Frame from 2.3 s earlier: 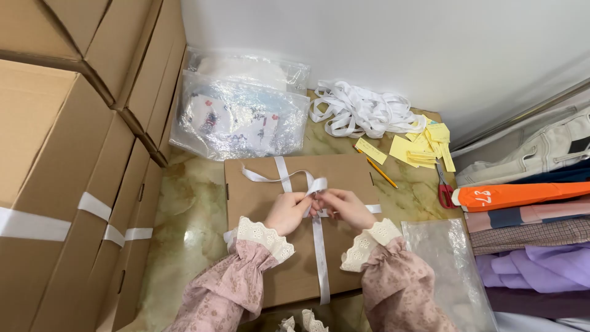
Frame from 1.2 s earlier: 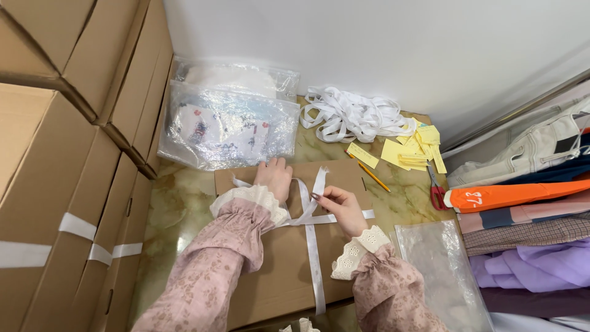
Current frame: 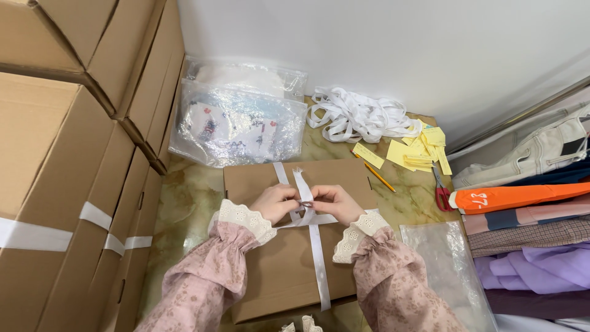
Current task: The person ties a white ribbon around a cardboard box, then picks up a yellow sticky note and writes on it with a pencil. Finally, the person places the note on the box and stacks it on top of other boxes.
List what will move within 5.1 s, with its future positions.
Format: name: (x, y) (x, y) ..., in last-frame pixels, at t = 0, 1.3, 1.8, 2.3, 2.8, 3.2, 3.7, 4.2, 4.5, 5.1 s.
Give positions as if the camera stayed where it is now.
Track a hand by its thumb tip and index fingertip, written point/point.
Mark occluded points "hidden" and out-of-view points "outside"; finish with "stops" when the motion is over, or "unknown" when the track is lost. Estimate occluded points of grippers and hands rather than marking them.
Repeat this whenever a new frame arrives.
left hand: (299, 204)/(299, 205) (297, 204)/(291, 216) (292, 201)/(291, 215) (297, 209)/(292, 221) (288, 203)/(288, 209) (262, 206)/(259, 215) (264, 201)/(259, 213) (280, 191)/(272, 201) (281, 210)/(283, 172) (308, 208)/(305, 213)
right hand: (306, 205)/(307, 206) (306, 190)/(306, 181) (310, 221)/(306, 200) (304, 213)/(304, 218) (337, 207)/(340, 217) (362, 222)/(366, 228) (356, 210)/(359, 208) (289, 208)/(284, 203) (291, 204)/(292, 206) (313, 203)/(309, 197)

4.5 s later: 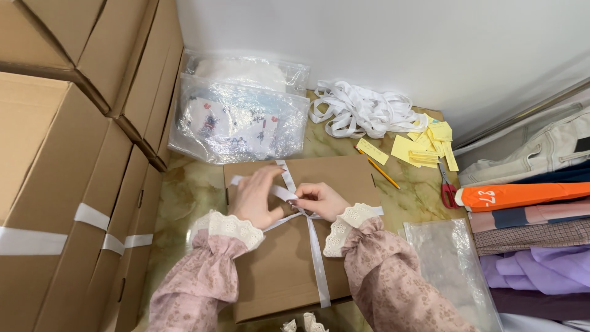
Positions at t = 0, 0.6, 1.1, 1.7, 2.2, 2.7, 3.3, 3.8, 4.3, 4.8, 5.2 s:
left hand: (282, 209)/(284, 170) (310, 206)/(307, 211) (315, 206)/(307, 219) (308, 196)/(313, 207) (309, 195)/(313, 206) (305, 195)/(312, 205) (314, 203)/(312, 204) (308, 203)/(304, 204) (305, 213)/(301, 208) (304, 214)/(300, 209) (303, 210)/(305, 205)
right hand: (293, 203)/(294, 205) (315, 201)/(311, 196) (330, 219)/(333, 213) (322, 199)/(319, 202) (314, 205)/(309, 204) (319, 200)/(314, 208) (312, 210)/(313, 216) (318, 206)/(318, 198) (317, 199)/(312, 201) (314, 197)/(313, 202) (313, 207)/(313, 208)

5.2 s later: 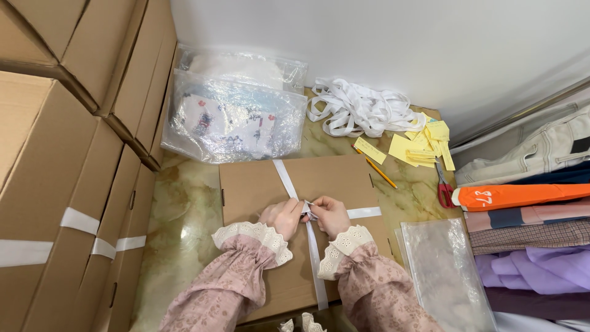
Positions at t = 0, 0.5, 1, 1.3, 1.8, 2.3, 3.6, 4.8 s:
white ribbon: (307, 211) (307, 213) (307, 212) (307, 212) (309, 213) (308, 214) (303, 216) (293, 207)
left hand: (300, 210)/(302, 205) (301, 213)/(304, 210) (300, 214)/(301, 212) (304, 214)/(303, 212) (304, 213)/(303, 212) (305, 214)/(303, 215) (284, 215)/(284, 216) (294, 216)/(288, 205)
right hand: (310, 207)/(310, 208) (307, 209)/(309, 203) (312, 201)/(307, 195) (310, 198)/(306, 194) (318, 211)/(318, 203) (307, 230)/(308, 226) (323, 228)/(323, 230) (357, 233)/(369, 218)

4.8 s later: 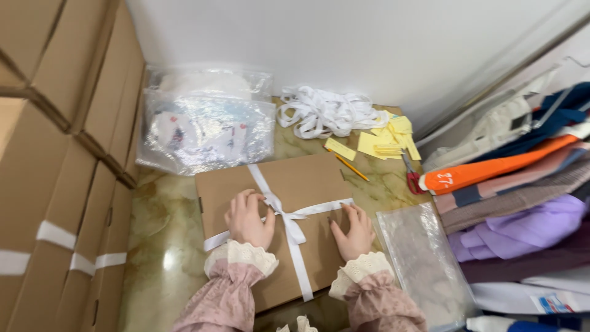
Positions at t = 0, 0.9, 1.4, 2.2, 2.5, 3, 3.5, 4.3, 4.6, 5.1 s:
flat brown cardboard box: (281, 226) (261, 234) (259, 228) stops
folded yellow sticky note: (401, 124) (401, 124) (401, 124) (401, 124) (401, 124) (400, 122) (408, 124) (360, 188) (328, 207) (324, 214)
left hand: (270, 212)/(263, 202) (332, 191)/(320, 169) (333, 188)/(321, 166) (334, 180)/(323, 159) (333, 180)/(323, 158) (332, 181)/(321, 160) (332, 185)/(322, 163) (335, 172)/(348, 197) (321, 202)/(324, 218) (324, 216)/(321, 223)
right hand: (332, 222)/(342, 207) (382, 195)/(379, 191) (367, 156)/(368, 141) (369, 136)/(366, 135) (396, 133)/(399, 120) (398, 129)/(396, 129) (403, 115)/(403, 115) (378, 194)/(378, 192) (357, 229)/(358, 230) (351, 203)/(352, 191)

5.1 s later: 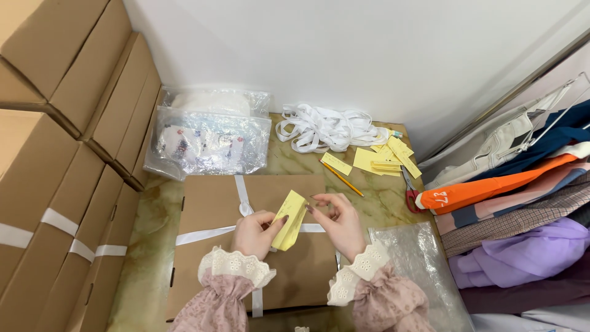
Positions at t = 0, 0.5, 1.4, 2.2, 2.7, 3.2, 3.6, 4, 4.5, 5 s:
folded yellow sticky note: (289, 220) (295, 221) (297, 221) (294, 225) (299, 230) (303, 228) (303, 234) (301, 236) (289, 224) (289, 219)
left hand: (285, 221)/(282, 228) (292, 222)/(294, 228) (292, 225)/(288, 227) (288, 224)/(288, 228) (287, 225)/(288, 227) (303, 234)/(295, 210) (304, 234)/(300, 219) (302, 232)/(303, 224) (285, 217)/(287, 220) (284, 212)/(288, 217)
right hand: (312, 211)/(315, 199) (302, 214)/(298, 211) (305, 212)/(303, 216) (309, 214)/(307, 210) (305, 219)/(308, 224) (305, 220)/(308, 221) (305, 223)/(308, 217) (304, 225)/(306, 219) (301, 227)/(300, 226) (298, 226)/(295, 225)

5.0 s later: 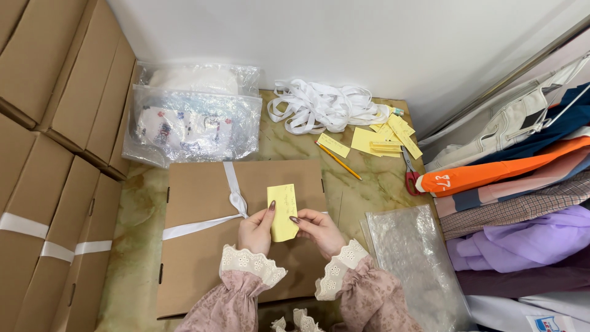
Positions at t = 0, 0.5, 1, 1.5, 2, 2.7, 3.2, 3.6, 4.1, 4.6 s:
folded yellow sticky note: (282, 212) (281, 211) (280, 210) (282, 214) (291, 223) (275, 211) (276, 212) (276, 212) (278, 213) (285, 217)
left hand: (277, 206)/(281, 211) (273, 205)/(277, 211) (275, 205)/(280, 209) (276, 208)/(279, 216) (288, 215)/(286, 217) (264, 202)/(268, 216) (263, 203)/(270, 219) (262, 202)/(270, 219) (263, 204)/(276, 218) (272, 209)/(282, 222)
right hand: (292, 219)/(289, 218) (298, 227)/(289, 216) (292, 221)/(289, 207) (288, 220)/(293, 207) (305, 203)/(300, 202) (287, 234)/(283, 227) (292, 228)/(287, 225) (289, 222)/(284, 221) (288, 217)/(280, 217) (293, 204)/(287, 208)

